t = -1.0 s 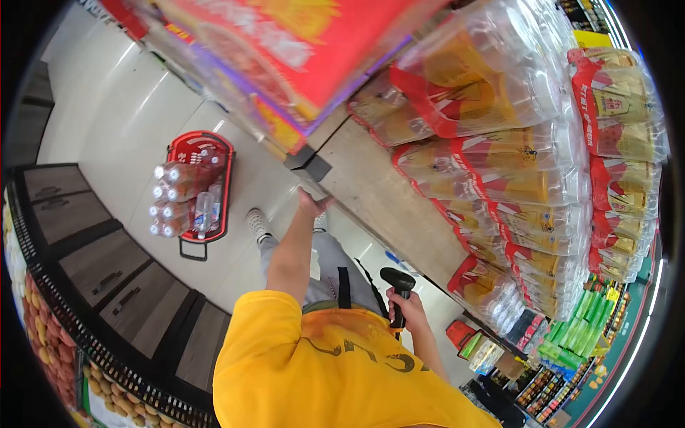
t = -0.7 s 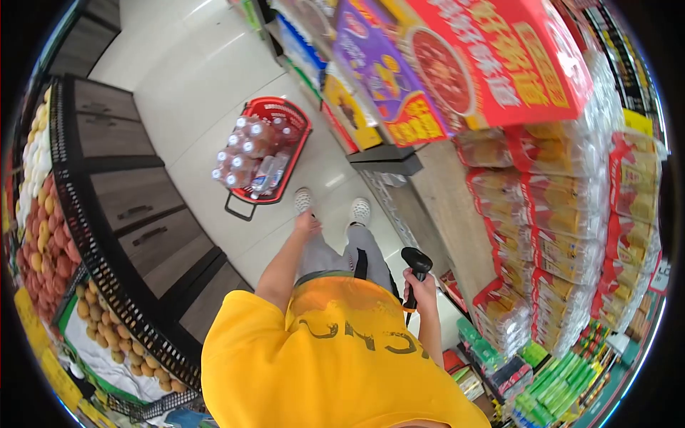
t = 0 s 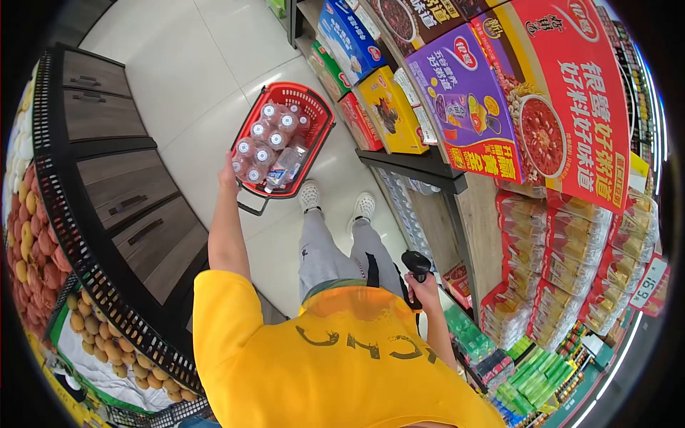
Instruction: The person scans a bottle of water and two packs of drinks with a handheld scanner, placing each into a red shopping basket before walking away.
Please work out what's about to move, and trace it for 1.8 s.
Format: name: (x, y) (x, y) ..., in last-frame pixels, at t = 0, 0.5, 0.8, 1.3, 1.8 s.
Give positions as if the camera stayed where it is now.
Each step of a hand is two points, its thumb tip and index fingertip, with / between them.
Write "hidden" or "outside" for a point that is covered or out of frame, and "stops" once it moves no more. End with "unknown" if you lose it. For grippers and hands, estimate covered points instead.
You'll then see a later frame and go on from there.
black handheld barcode scanner: (416, 267) (417, 269) (418, 259) (447, 257) (483, 253)
red shrink-wrapped pack of amber drink bottles: (253, 162) (254, 167) (271, 218) (437, 286) (433, 283)
left hand: (230, 151)/(230, 167) (231, 167)/(244, 165) (262, 201)/(258, 197) (420, 325)/(453, 316) (459, 283)/(458, 262)
right hand: (407, 278)/(409, 278) (406, 276)/(408, 278) (409, 263)/(410, 265) (429, 218)/(417, 211) (475, 257)/(468, 244)

